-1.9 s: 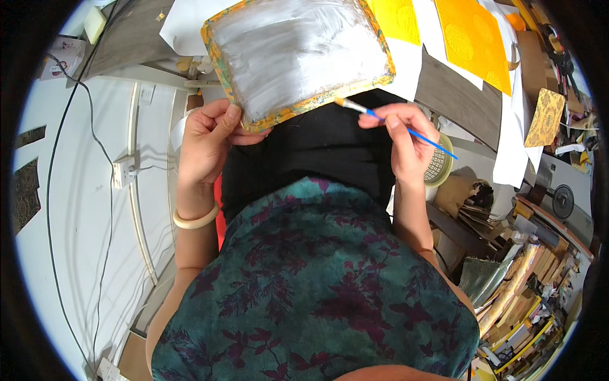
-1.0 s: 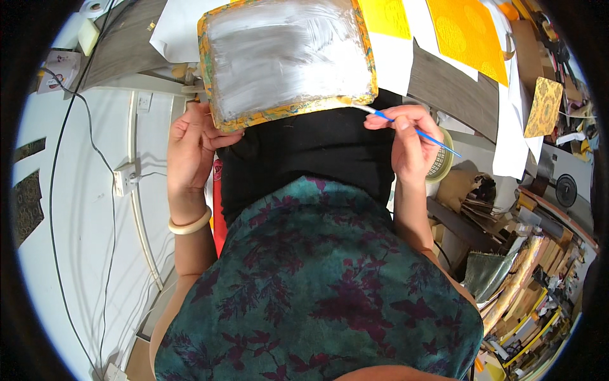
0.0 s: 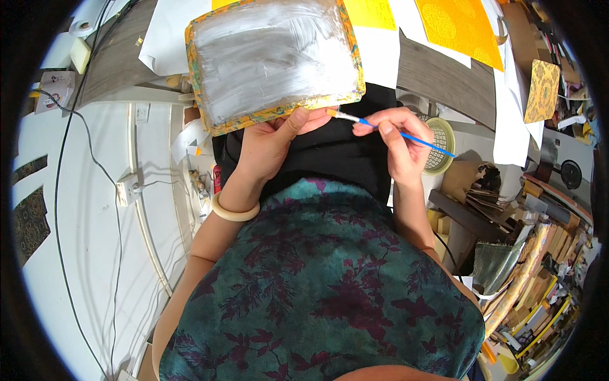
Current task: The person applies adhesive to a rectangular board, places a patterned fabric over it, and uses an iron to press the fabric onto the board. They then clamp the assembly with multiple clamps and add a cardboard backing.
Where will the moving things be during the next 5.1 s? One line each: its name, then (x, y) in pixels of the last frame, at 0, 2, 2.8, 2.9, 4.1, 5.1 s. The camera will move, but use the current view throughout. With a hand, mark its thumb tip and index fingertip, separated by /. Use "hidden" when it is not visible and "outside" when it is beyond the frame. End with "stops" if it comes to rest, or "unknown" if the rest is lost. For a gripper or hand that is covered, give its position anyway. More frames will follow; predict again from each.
gold floral fabric-covered board: (274, 60) (270, 62) (196, 10) (198, 8) hidden outside
blue-handled glue brush: (391, 130) (425, 128) hidden hidden hidden outside
left hand: (303, 108)/(310, 90) (289, 114)/(292, 95) (219, 63)/(226, 47) (218, 61)/(225, 46) (175, 23)/(184, 18) (95, 108)/(104, 97)
right hand: (385, 117)/(373, 116) (420, 115)/(412, 108) outside outside unknown

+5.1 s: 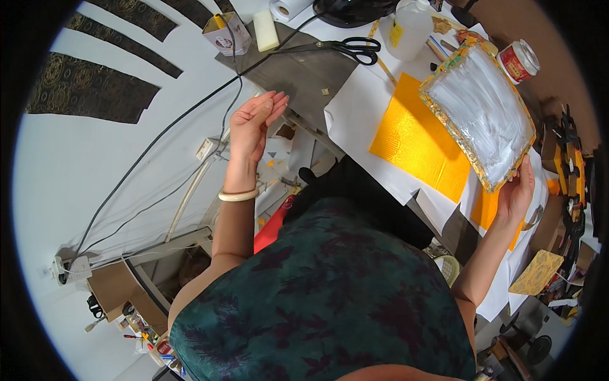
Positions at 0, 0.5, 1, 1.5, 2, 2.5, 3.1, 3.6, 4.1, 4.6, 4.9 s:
gold floral fabric-covered board: (479, 112) (471, 108) (473, 111) (472, 114) (471, 118) (470, 119) (463, 108) (488, 86) (462, 123) (439, 133) (436, 133)
left hand: (264, 98)/(274, 95) (242, 102)/(251, 121) (249, 127)/(239, 116) (250, 121)/(249, 126) (254, 123)/(257, 124) (246, 124)/(246, 130) (367, 24)/(385, 39) (389, 4)/(417, 19) (388, 89)/(399, 81) (384, 137)/(387, 104) (390, 147)/(391, 106)
right hand: (528, 158)/(520, 153) (523, 154)/(515, 144) (524, 151)/(516, 142) (522, 153)/(516, 143) (523, 158)/(515, 148) (522, 156)/(514, 147) (518, 151)/(508, 147) (528, 144)/(528, 133) (498, 170)/(506, 158) (455, 187)/(478, 168) (445, 187)/(475, 166)

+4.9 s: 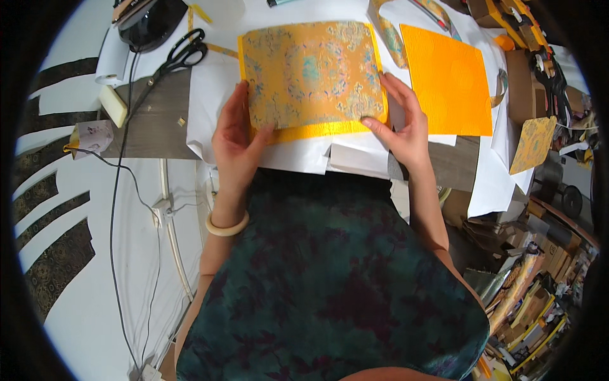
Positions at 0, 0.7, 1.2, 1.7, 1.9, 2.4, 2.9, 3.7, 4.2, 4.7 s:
left hand: (271, 126)/(244, 85) (278, 132)/(251, 89) (276, 134)/(260, 94) (268, 112)/(263, 58) (263, 120)/(264, 61) (261, 131)/(263, 63) (256, 137)/(264, 63) stops
right hand: (363, 121)/(387, 76) (361, 125)/(382, 78) (361, 126)/(376, 87) (360, 107)/(361, 46) (360, 115)/(356, 51) (361, 117)/(356, 53) (371, 127)/(367, 63) (370, 125)/(369, 70) (371, 123)/(370, 69) (368, 118)/(377, 69)

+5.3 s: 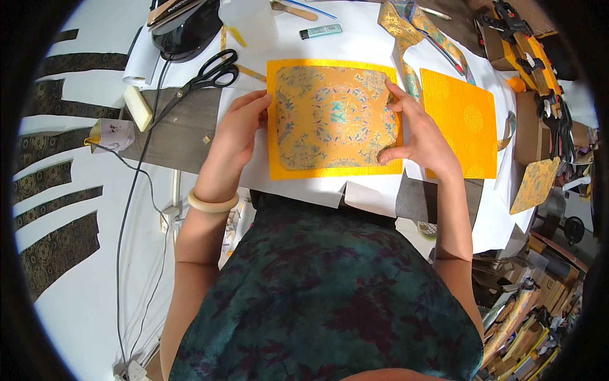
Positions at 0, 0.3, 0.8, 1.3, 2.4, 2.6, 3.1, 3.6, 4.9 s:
gold floral fabric-covered board: (337, 116) (339, 115) (330, 125) (331, 124) (335, 61) (335, 64) (341, 65) (341, 65) (337, 29)
yellow embossed fabric board: (335, 118) (338, 114) (328, 120) (330, 119) (333, 57) (333, 60) (337, 61) (337, 60) (336, 30)
left hand: (271, 95)/(270, 91) (284, 97)/(274, 90) (249, 80)/(261, 73) (249, 78)/(261, 73) (268, 27)/(278, 11) (262, 33)/(275, 21) (263, 35)/(276, 23) (264, 35)/(272, 22) (290, 82)/(264, 8)
right hand: (379, 163)/(395, 113) (386, 130)/(413, 83) (398, 78)/(392, 69) (400, 71)/(394, 64) (433, 23)/(425, 12) (424, 21)/(405, 12) (430, 18)/(409, 10) (431, 17)/(410, 7) (406, 52)/(394, 42)

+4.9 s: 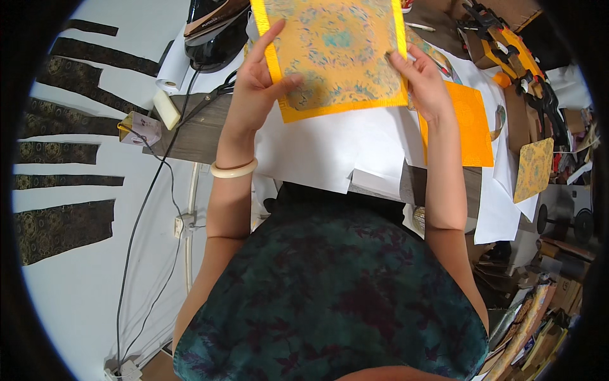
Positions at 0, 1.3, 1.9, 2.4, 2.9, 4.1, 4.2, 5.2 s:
gold floral fabric-covered board: (336, 40) (339, 54) (339, 53) (335, 53) (332, 52) (363, 36) (361, 35) (342, 66)
yellow embossed fabric board: (336, 42) (338, 54) (336, 53) (334, 53) (331, 52) (362, 38) (360, 36) (341, 64)
left hand: (303, 78)/(283, 25) (285, 46)/(283, 35) (284, 42)/(282, 33) (280, 44)/(277, 37) (276, 43)/(273, 38) (271, 38)/(279, 23) (280, 41)/(284, 26) (276, 14)/(286, 8)
right hand: (391, 54)/(382, 49) (395, 51)/(390, 36) (396, 50)/(392, 35) (393, 50)/(389, 34) (391, 48)/(387, 33) (427, 33)/(418, 30) (427, 35)/(418, 31) (414, 40)/(406, 32)

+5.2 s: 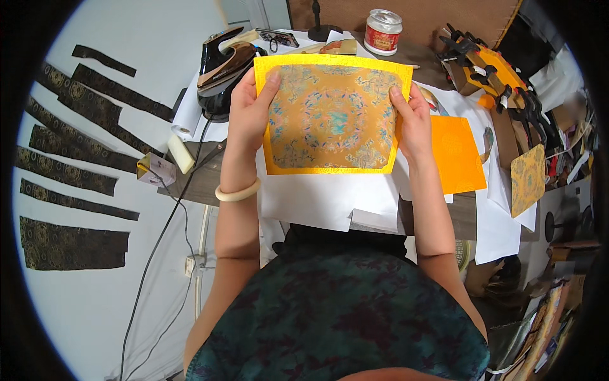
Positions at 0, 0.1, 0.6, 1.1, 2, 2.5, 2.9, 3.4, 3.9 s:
gold floral fabric-covered board: (334, 118) (335, 121) (337, 121) (339, 121) (336, 129) (337, 139) (336, 124) (316, 175) (335, 175)
yellow embossed fabric board: (333, 116) (334, 119) (335, 119) (336, 119) (334, 126) (336, 137) (335, 124) (316, 176) (336, 177)
left hand: (277, 75)/(284, 68) (276, 77)/(283, 71) (274, 80)/(281, 75) (275, 79)/(281, 74) (286, 88)/(285, 83) (300, 90)/(296, 82) (305, 133)/(302, 121) (298, 149)/(304, 136) (327, 150)/(332, 142)
right hand: (394, 86)/(387, 78) (391, 82)/(385, 76) (390, 75)/(383, 70) (391, 73)/(385, 71) (386, 84)/(379, 79) (337, 97)/(344, 94) (377, 106)/(371, 113) (416, 131)/(416, 130) (400, 117)/(408, 103)

